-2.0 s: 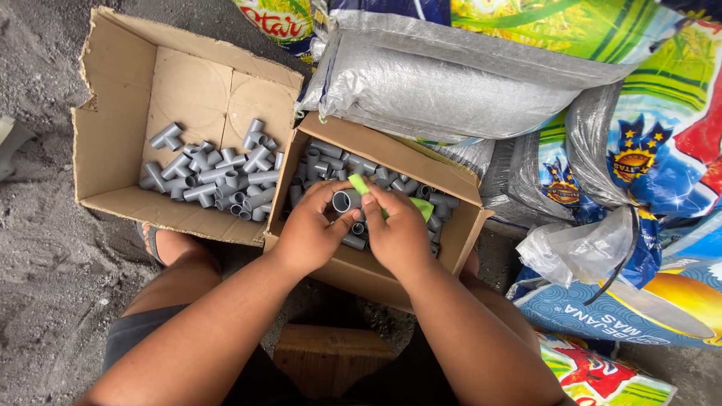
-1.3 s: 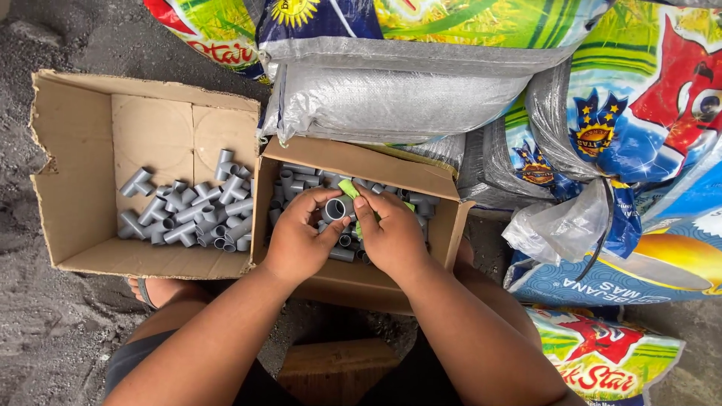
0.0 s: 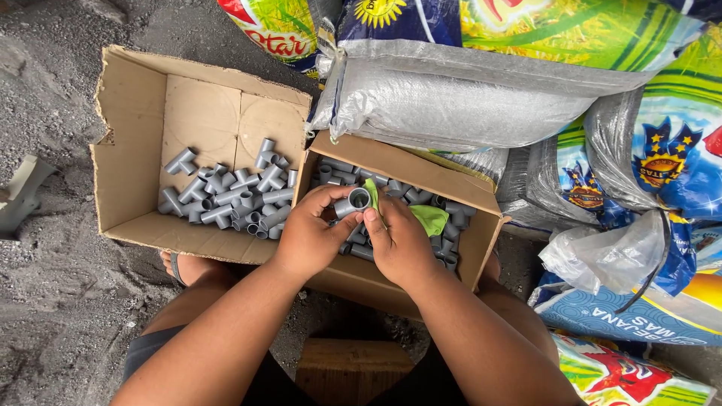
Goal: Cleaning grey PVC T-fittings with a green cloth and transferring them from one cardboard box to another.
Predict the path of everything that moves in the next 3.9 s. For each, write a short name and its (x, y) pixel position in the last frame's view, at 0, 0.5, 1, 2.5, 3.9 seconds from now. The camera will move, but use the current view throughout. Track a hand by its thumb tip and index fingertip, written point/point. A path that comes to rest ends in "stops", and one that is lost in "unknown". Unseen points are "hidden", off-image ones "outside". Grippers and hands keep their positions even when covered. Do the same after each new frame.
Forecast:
left hand: (359, 213)/(354, 191) (346, 209)/(343, 188) (342, 197)/(352, 202) (354, 196)/(357, 193) (353, 201)/(347, 197)
right hand: (370, 207)/(358, 210) (353, 221)/(354, 207) (361, 218)/(366, 240) (361, 224)/(361, 213) (366, 227)/(362, 199)

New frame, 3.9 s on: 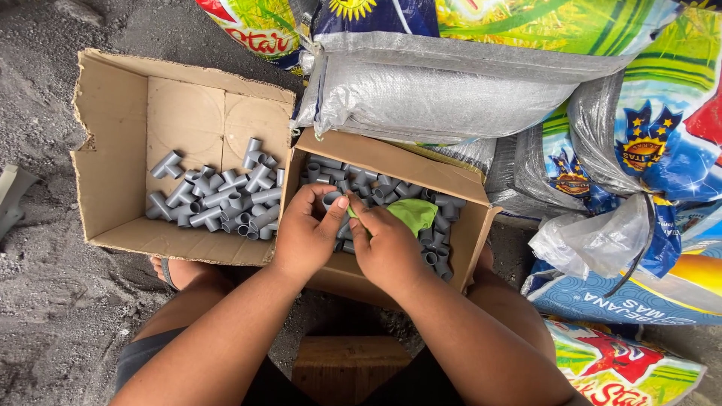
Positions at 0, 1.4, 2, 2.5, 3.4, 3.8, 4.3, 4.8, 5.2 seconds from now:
green cloth: (408, 214) (405, 218) (405, 212) (398, 216) (405, 212) (399, 215) (404, 233) (402, 271) (364, 281)
grey PVC T-fitting: (334, 203) (332, 205) (329, 205) (320, 211) (336, 216) (335, 217) (339, 236) (348, 271) (347, 288)
left hand: (340, 198)/(334, 193) (342, 202)/(331, 195) (319, 188)/(325, 198) (300, 186)/(314, 200) (324, 194)/(339, 200) (341, 196)/(350, 211) (340, 213)/(348, 228) (344, 255)/(357, 261) (360, 294)/(358, 264)
right hand: (354, 223)/(349, 195) (347, 229)/(343, 205) (355, 218)/(349, 180) (338, 227)/(327, 192) (355, 213)/(344, 183) (351, 214)/(343, 187) (354, 236)/(343, 205) (360, 277)/(363, 251) (376, 297)/(373, 271)

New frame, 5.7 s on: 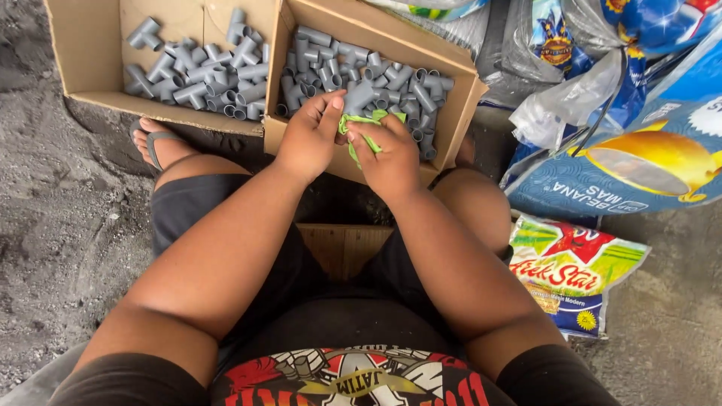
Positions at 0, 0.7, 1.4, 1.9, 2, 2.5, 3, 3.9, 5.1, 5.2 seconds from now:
green cloth: (367, 126) (359, 137) (356, 138) (386, 116) (386, 115) (386, 117) (385, 119) (363, 132) (347, 134) (346, 133)
grey PVC T-fitting: (357, 99) (353, 98) (349, 102) (338, 96) (335, 96) (341, 104) (336, 101) (330, 113) (319, 103) (322, 101)
left hand: (337, 99)/(345, 93) (349, 110)/(348, 90) (349, 115)/(347, 90) (336, 113)/(327, 86) (332, 114)/(320, 87) (341, 118)/(336, 89) (331, 111)/(329, 88) (330, 131)/(328, 123) (318, 108)/(304, 112) (318, 99)/(308, 106)
right hand: (354, 132)/(350, 121) (364, 112)/(362, 105) (367, 110)/(365, 94) (345, 121)/(344, 103) (345, 117)/(343, 103) (357, 117)/(359, 97) (345, 122)/(340, 105) (349, 116)/(340, 97) (343, 98)/(333, 78) (340, 100)/(329, 80)

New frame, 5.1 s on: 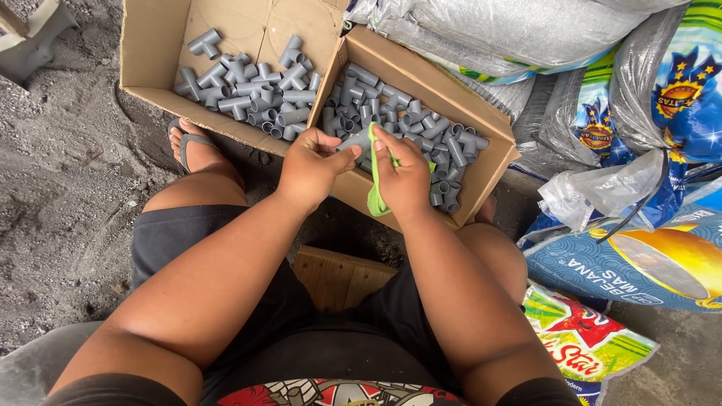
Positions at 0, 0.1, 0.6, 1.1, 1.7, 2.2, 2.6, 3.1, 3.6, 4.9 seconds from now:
green cloth: (377, 180) (376, 179) (408, 161) (419, 149) (527, 104) (475, 143) (478, 140) (470, 124) (456, 115) (433, 108)
grey PVC T-fitting: (355, 142) (358, 142) (305, 104) (265, 101) (248, 117) stops
grey PVC T-fitting: hidden hidden hidden hidden hidden hidden hidden (405, 115) (389, 89) (419, 89)
left hand: (354, 149)/(339, 149) (356, 142)/(345, 145) (292, 96)/(293, 115) (277, 105)/(269, 114) (385, 156)/(381, 143) (421, 164)/(426, 132) (398, 161)/(398, 153) (414, 126)/(410, 131) (387, 84)/(395, 103) (401, 84)/(398, 96)
right hand: (381, 145)/(375, 126) (377, 148)/(371, 127) (432, 104)/(427, 103) (437, 107)/(446, 83) (579, 93)/(590, 69) (487, 139)/(471, 130) (488, 142)/(467, 124) (450, 120)/(442, 102) (407, 113)/(405, 87) (411, 77)/(400, 76)

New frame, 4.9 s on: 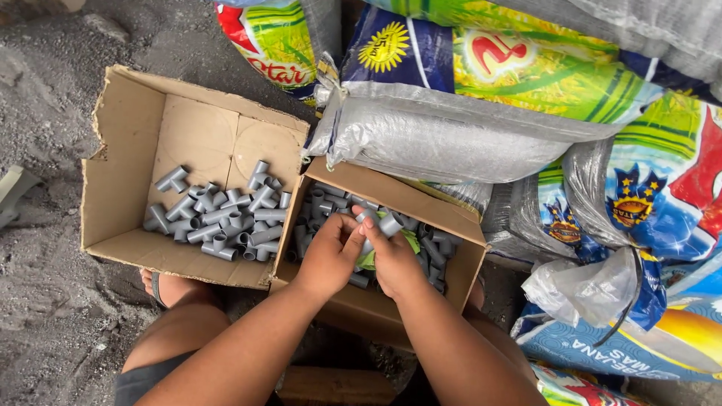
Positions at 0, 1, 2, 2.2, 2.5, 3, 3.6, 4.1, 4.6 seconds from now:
green cloth: (395, 241) (399, 248) (388, 250) (385, 247) (384, 246) (380, 250) (385, 243) (387, 254) (401, 276)
grey PVC T-fitting: (378, 226) (353, 245) (357, 236) (356, 248) (352, 245) (351, 239) (345, 245) (349, 257) (361, 253)
left hand: (360, 226)/(359, 234) (367, 261)/(356, 230) (340, 218)/(353, 228) (345, 222)/(354, 238) (342, 220)/(351, 238) (331, 221)/(349, 232) (332, 216)/(350, 228) (348, 231)/(348, 238) (363, 253)/(369, 261)
right hand: (368, 218)/(359, 210) (374, 257)/(370, 246) (351, 272)/(339, 253) (378, 250)/(371, 225) (371, 252)/(363, 228) (350, 276)/(335, 252) (361, 248)/(355, 222) (336, 300)/(358, 242) (339, 324)/(367, 262)

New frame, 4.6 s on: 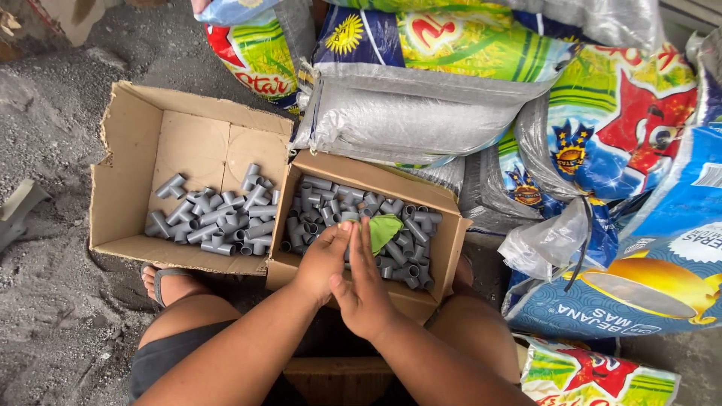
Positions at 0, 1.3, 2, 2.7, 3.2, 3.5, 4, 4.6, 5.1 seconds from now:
green cloth: (382, 230) (371, 253) (365, 235) (361, 242) (375, 246) (369, 243) (355, 247) (347, 245) (358, 234)
grey PVC T-fitting: (349, 223) (419, 245) (324, 210) (306, 240) (319, 249) (316, 244) (325, 244) (328, 232) (325, 239)
left hand: (349, 221)/(356, 232) (421, 247)/(423, 251) (324, 198)/(343, 218) (300, 214)/(319, 236) (321, 237)/(324, 241) (323, 259)/(315, 221) (338, 252)/(331, 227) (323, 249)/(328, 224) (323, 243)/(324, 219)
right hand: (332, 275)/(352, 223) (415, 261)/(428, 230) (304, 247)/(325, 202) (289, 281)/(307, 225) (311, 296)/(328, 235) (319, 300)/(330, 243) (336, 265)/(344, 222) (332, 254)/(327, 237) (343, 238)/(338, 225)

